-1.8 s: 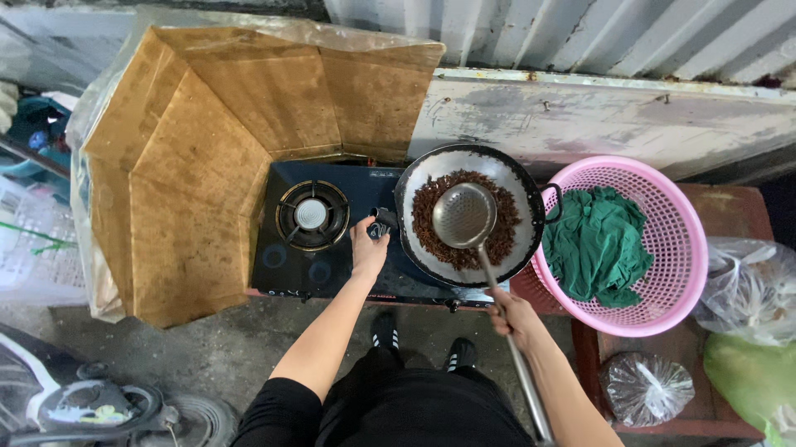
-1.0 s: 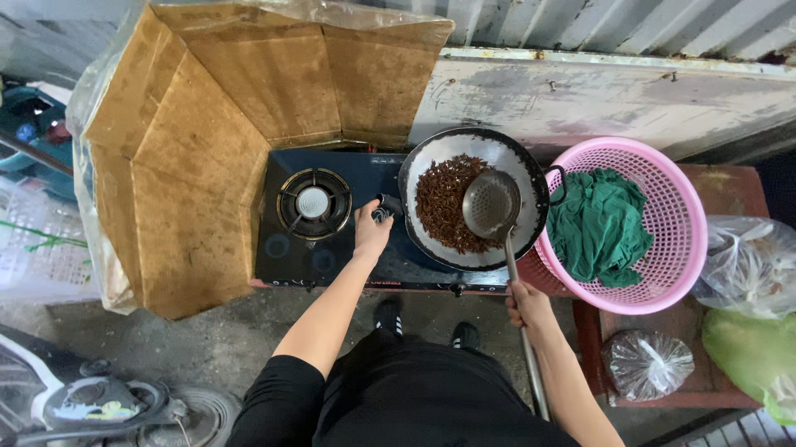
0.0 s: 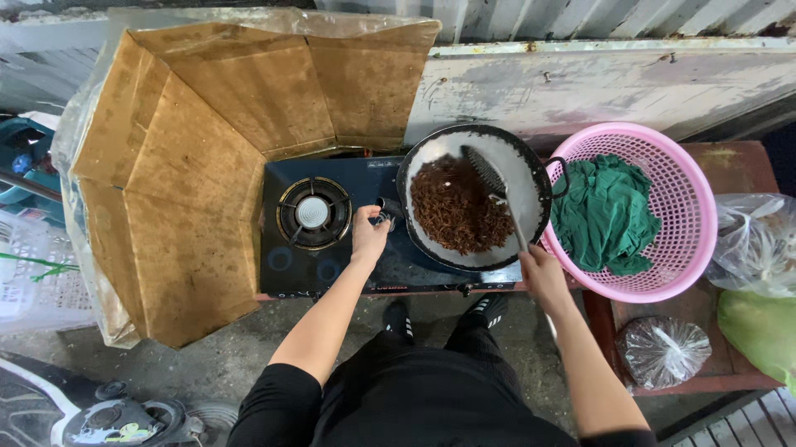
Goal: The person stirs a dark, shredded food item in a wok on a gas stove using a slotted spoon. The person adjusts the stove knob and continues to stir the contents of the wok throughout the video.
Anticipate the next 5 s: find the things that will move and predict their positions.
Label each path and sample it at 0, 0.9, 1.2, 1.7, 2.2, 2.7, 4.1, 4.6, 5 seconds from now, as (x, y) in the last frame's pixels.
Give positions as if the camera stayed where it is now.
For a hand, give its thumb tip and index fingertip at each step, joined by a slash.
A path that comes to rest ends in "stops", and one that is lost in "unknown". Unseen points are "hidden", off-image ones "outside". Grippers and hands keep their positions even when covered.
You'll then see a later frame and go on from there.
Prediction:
long metal slotted spoon: (519, 232) (506, 228) (512, 253) (505, 271) (515, 240) (512, 255) (526, 238) (522, 233) (507, 237)
right hand: (518, 257)/(513, 258) (502, 239)/(510, 229) (527, 287)/(527, 271) (521, 307)/(526, 294) (515, 253)/(514, 249) (515, 280)/(513, 276) (529, 275)/(533, 262) (522, 253)/(521, 246) (522, 266)/(524, 252)

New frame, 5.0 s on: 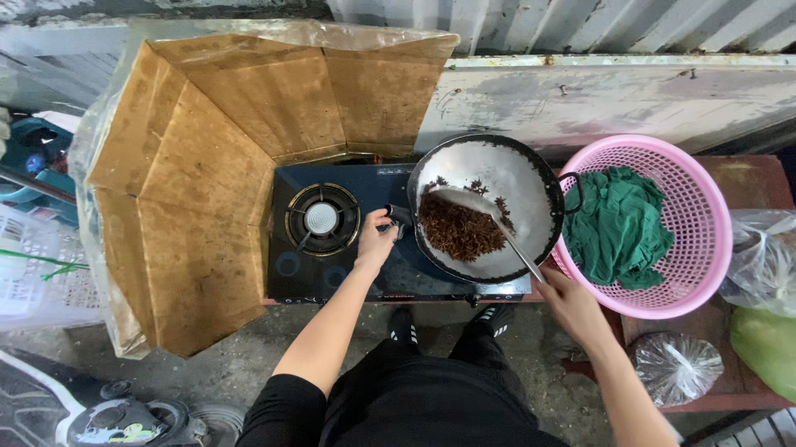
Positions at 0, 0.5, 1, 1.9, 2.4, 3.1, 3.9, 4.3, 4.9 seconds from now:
long metal slotted spoon: (519, 252) (531, 253) (519, 265) (507, 274) (495, 274) (509, 258) (532, 263) (542, 227) (552, 269)
left hand: (396, 228)/(386, 213) (396, 225)/(386, 211) (401, 225)/(391, 213) (400, 229)/(391, 214) (399, 227)/(391, 215) (380, 237)/(378, 240) (414, 260)/(400, 254) (425, 279)/(411, 274) (441, 285)/(425, 279)
right hand: (534, 283)/(536, 268) (532, 286)/(537, 274) (521, 296)/(525, 286) (510, 282)/(507, 290) (503, 279)/(498, 288) (510, 265)/(509, 276) (537, 273)/(530, 275) (546, 243)/(546, 238) (568, 290)/(561, 281)

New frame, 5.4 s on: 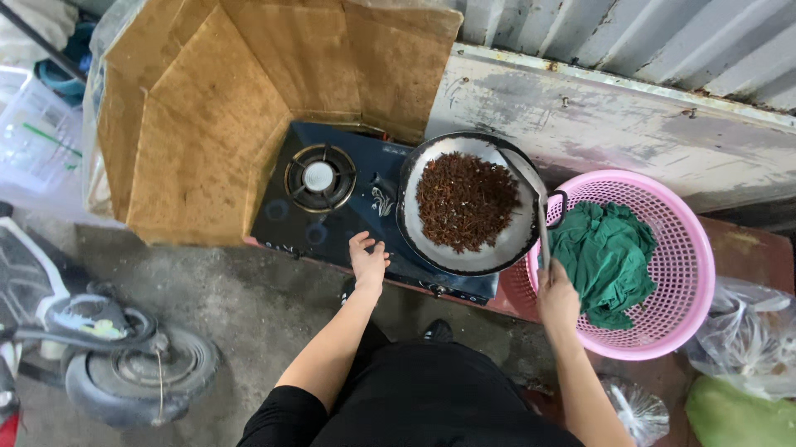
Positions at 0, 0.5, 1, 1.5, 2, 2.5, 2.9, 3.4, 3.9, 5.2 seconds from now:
long metal slotted spoon: (545, 242) (483, 225) (461, 283) (489, 258) (482, 241) (449, 254) (441, 256) (504, 209) (486, 263) (460, 264)
left hand: (379, 244)/(367, 235) (366, 197)/(358, 185) (361, 177)/(360, 170) (368, 181)/(363, 170) (365, 182)/(360, 171) (365, 185)/(360, 174) (369, 246)/(364, 235) (419, 300)/(408, 296) (429, 294)/(433, 295) (433, 300)/(429, 296)
right hand: (542, 270)/(548, 261) (478, 239)/(489, 230) (462, 322)/(477, 313) (471, 279)/(485, 275) (472, 254)/(480, 251) (439, 276)/(449, 275) (437, 283)/(444, 279) (509, 237)/(514, 221) (498, 294)/(502, 280) (465, 304)/(471, 291)

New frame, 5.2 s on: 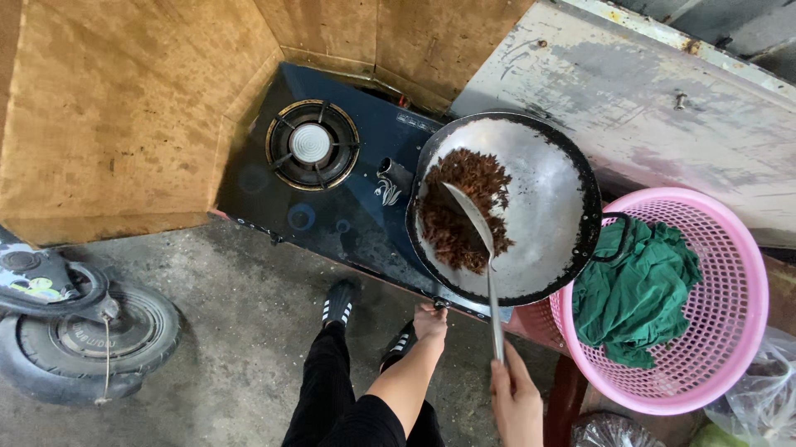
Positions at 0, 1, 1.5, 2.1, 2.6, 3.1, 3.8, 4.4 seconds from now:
long metal slotted spoon: (494, 304) (503, 307) (475, 282) (502, 294) (546, 288) (591, 314) (553, 302) (541, 311)
left hand: (438, 312)/(434, 307) (396, 176)/(382, 166) (363, 210)/(350, 196) (378, 280)/(367, 269) (434, 317)/(421, 308) (448, 312)/(441, 307) (444, 305)/(443, 306) (441, 303)/(444, 306)
right hand: (497, 364)/(503, 341) (504, 320)/(494, 322) (463, 316)/(474, 304) (492, 327)/(501, 316) (558, 334)/(562, 305) (613, 368)/(618, 334) (570, 354)/(577, 324) (555, 366)/(561, 336)

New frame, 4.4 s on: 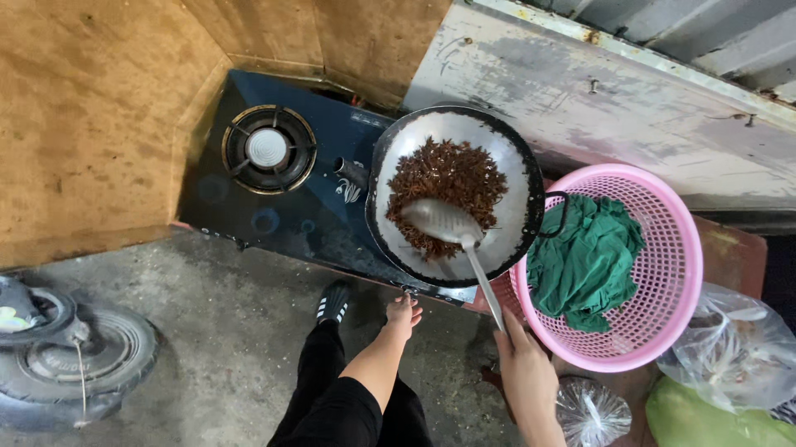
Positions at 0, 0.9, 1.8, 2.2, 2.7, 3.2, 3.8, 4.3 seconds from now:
long metal slotted spoon: (488, 289) (488, 233) (512, 251) (520, 290) (450, 301) (502, 266) (476, 243) (462, 308)
left hand: (409, 293)/(412, 296) (348, 197)/(333, 192) (346, 181)/(336, 173) (345, 178)/(335, 170) (344, 174)/(340, 170) (343, 174)/(336, 172) (341, 172)/(338, 170) (335, 171)/(334, 171)
right hand: (501, 339)/(507, 311) (497, 260)/(502, 241) (507, 283)/(517, 266) (510, 325)/(520, 311) (446, 328)/(448, 314) (478, 294)/(495, 283) (472, 275)/(484, 259) (469, 360)/(476, 336)

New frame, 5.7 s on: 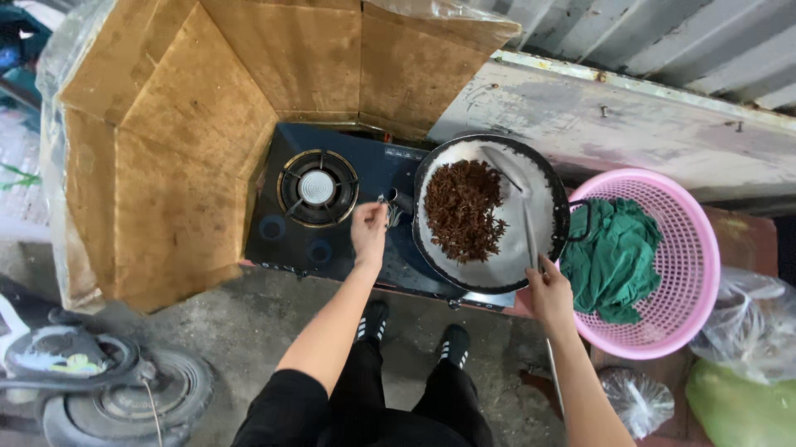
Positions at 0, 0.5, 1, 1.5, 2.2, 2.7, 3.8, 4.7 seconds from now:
long metal slotted spoon: (531, 240) (559, 286) (567, 305) (548, 261) (540, 251) (601, 262) (583, 265) (548, 261)
left hand: (384, 206)/(379, 208) (444, 312)/(433, 310) (452, 307)/(453, 306) stops
right hand: (526, 271)/(536, 255) (579, 316)/(574, 292) (594, 346)/(586, 318) (569, 298)/(567, 276) (567, 278)/(558, 255) (641, 291)/(622, 265) (614, 291)/(604, 268) (601, 266)/(571, 256)

